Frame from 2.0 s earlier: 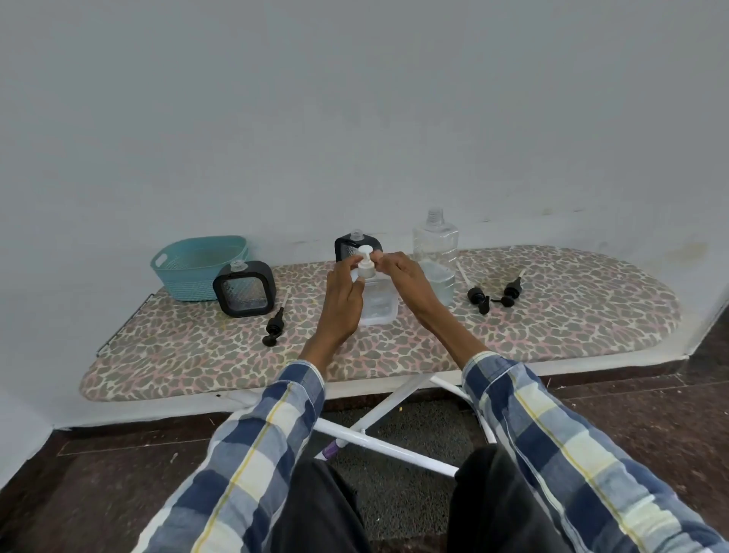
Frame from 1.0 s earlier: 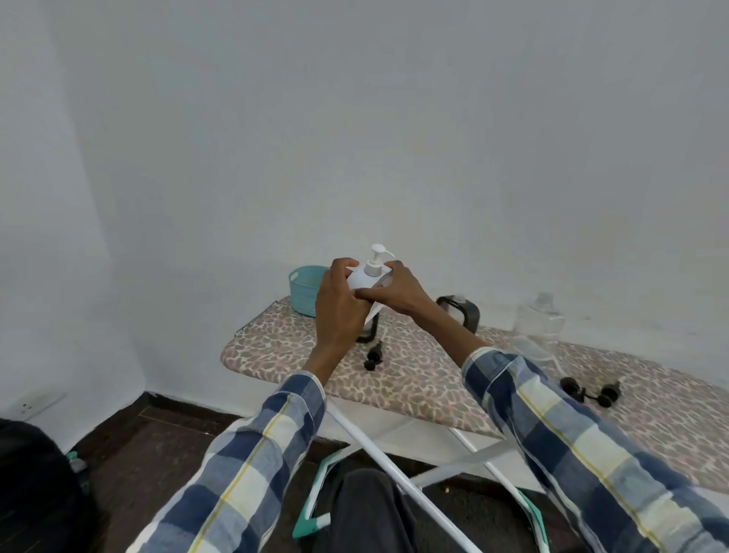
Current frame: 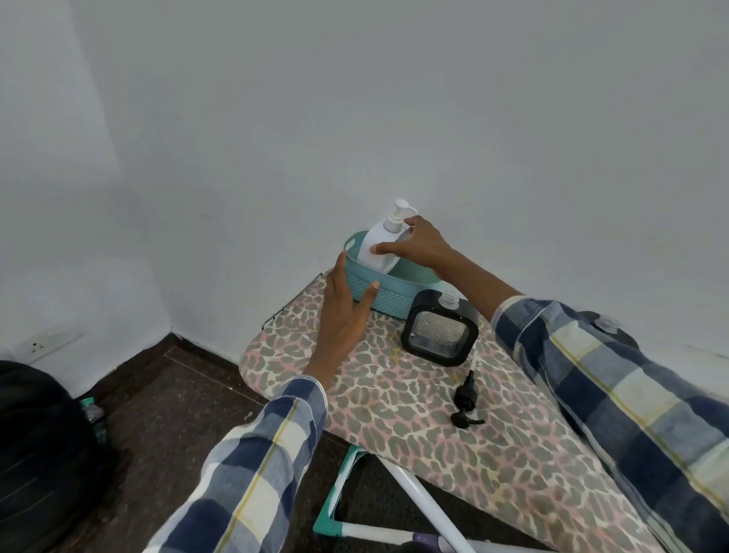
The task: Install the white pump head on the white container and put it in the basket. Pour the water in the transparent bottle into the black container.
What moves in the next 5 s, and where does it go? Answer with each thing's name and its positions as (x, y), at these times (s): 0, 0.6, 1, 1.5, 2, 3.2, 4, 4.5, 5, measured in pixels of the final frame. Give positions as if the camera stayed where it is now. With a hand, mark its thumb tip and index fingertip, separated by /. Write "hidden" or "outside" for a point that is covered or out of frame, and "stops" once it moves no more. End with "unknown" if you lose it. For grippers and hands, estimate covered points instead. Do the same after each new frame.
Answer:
white pump bottle: (383, 244) (368, 252) stops
black square container: (440, 328) (440, 328) (440, 328) (443, 331) (543, 362) (600, 408) stops
transparent bottle: outside outside outside outside outside outside (722, 407) (725, 420) (727, 421)
left hand: (377, 278)/(346, 249) (383, 287)/(346, 251) (375, 289)/(345, 256) (412, 296)/(408, 298) (555, 371)/(537, 338) (600, 417)/(601, 377) (583, 406)/(594, 366) (580, 403)/(592, 364) (584, 401)/(596, 360)
right hand: (369, 248)/(388, 232) (356, 270)/(372, 253) (397, 256)/(406, 261) (450, 310)/(455, 305) (573, 334)/(570, 323) outside (717, 456)/outside outside outside

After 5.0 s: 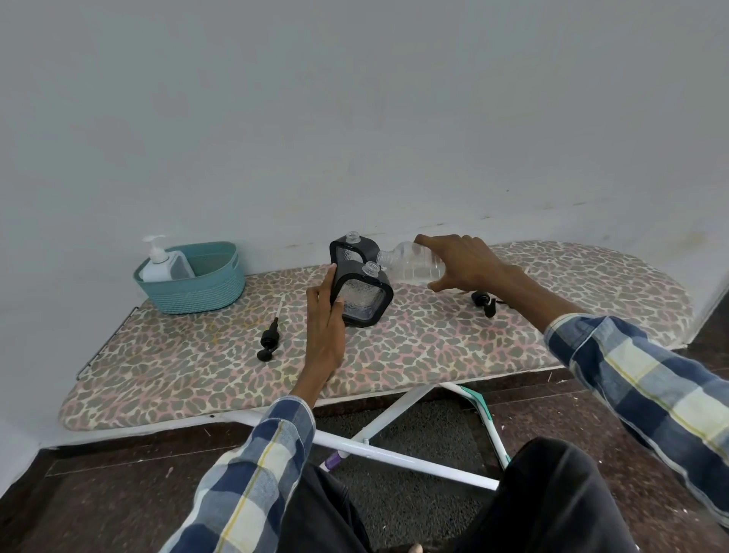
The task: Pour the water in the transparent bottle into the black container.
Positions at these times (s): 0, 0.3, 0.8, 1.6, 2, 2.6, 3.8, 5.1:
right hand: (427, 285)/(419, 241) (429, 286)/(419, 243) (433, 286)/(421, 244) (436, 280)/(422, 239) (438, 276)/(423, 237) (439, 275)/(421, 238) (442, 269)/(419, 235) (444, 260)/(417, 229)

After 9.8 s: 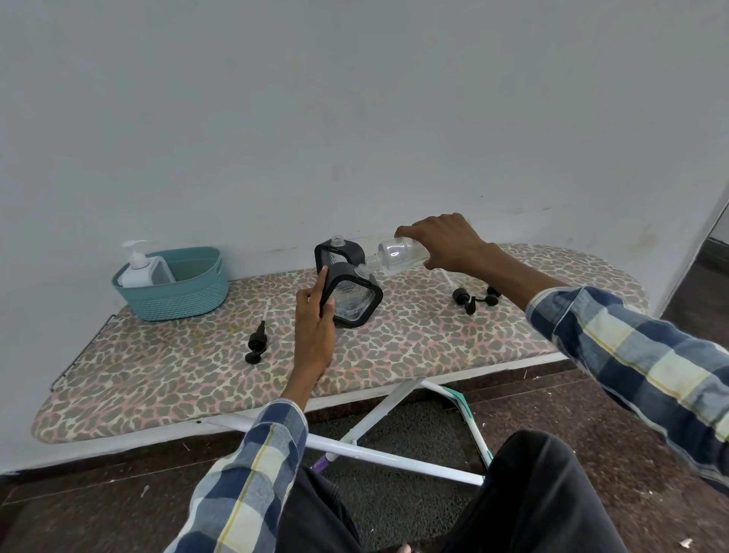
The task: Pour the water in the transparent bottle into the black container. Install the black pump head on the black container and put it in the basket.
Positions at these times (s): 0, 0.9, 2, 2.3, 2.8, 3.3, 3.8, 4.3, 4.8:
black square container: (352, 296) (351, 296) (352, 296) (352, 297) (346, 296) (344, 298) (337, 299) stops
left hand: (328, 295)/(322, 266) (328, 295)/(323, 266) (329, 295)/(322, 266) (329, 294)/(322, 266) (324, 298)/(317, 275) (323, 300)/(316, 280) (316, 306)/(315, 293) (312, 307)/(315, 302) (278, 327)/(253, 315)
right hand: (425, 259)/(400, 230) (426, 258)/(400, 231) (426, 258)/(400, 229) (426, 259)/(399, 229) (400, 272)/(406, 236) (387, 268)/(410, 245) (402, 279)/(428, 268) (337, 315)/(355, 296) (340, 314)/(355, 296)

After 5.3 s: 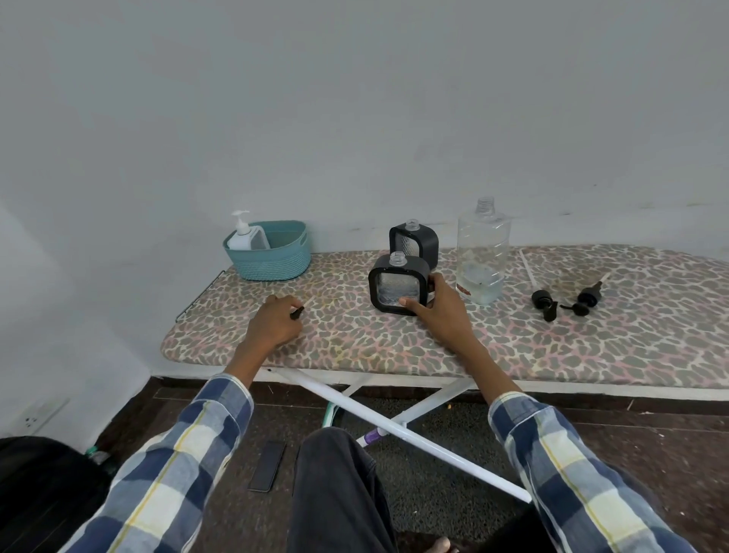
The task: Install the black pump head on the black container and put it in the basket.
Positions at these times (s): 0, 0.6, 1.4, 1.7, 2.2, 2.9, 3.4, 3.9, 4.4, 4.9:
black pump head: (292, 316) (347, 245) hidden hidden (391, 243) (381, 243) stops
left hand: (296, 325)/(299, 307) (347, 247)/(355, 247) (393, 248)/(408, 254) (413, 256)/(412, 224) (394, 248)/(399, 246) (400, 248)/(392, 245) (402, 250)/(396, 245) (408, 250)/(398, 249) (398, 258)/(398, 247) (399, 253)/(402, 247)

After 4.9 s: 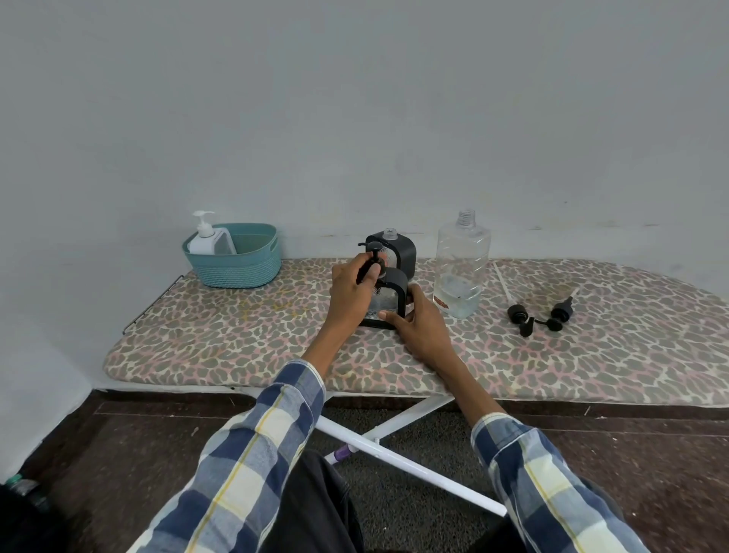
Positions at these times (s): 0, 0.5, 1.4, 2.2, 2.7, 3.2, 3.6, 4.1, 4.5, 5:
left hand: (377, 264)/(380, 257) (382, 263)/(378, 257) (383, 263)/(378, 261) (386, 271)/(377, 266) (381, 270)/(380, 265) (382, 267)/(357, 228) (381, 268)/(363, 229) (387, 264)/(376, 264) (390, 266)/(370, 272) (374, 267)/(361, 272)
right hand: (381, 311)/(398, 293) (381, 311)/(398, 292) (381, 311)/(398, 290) (382, 311)/(395, 291) (383, 311)/(396, 280) (384, 311)/(397, 290) (382, 311)/(396, 291) (384, 312)/(394, 283) (389, 308)/(401, 279) (352, 313)/(392, 265)

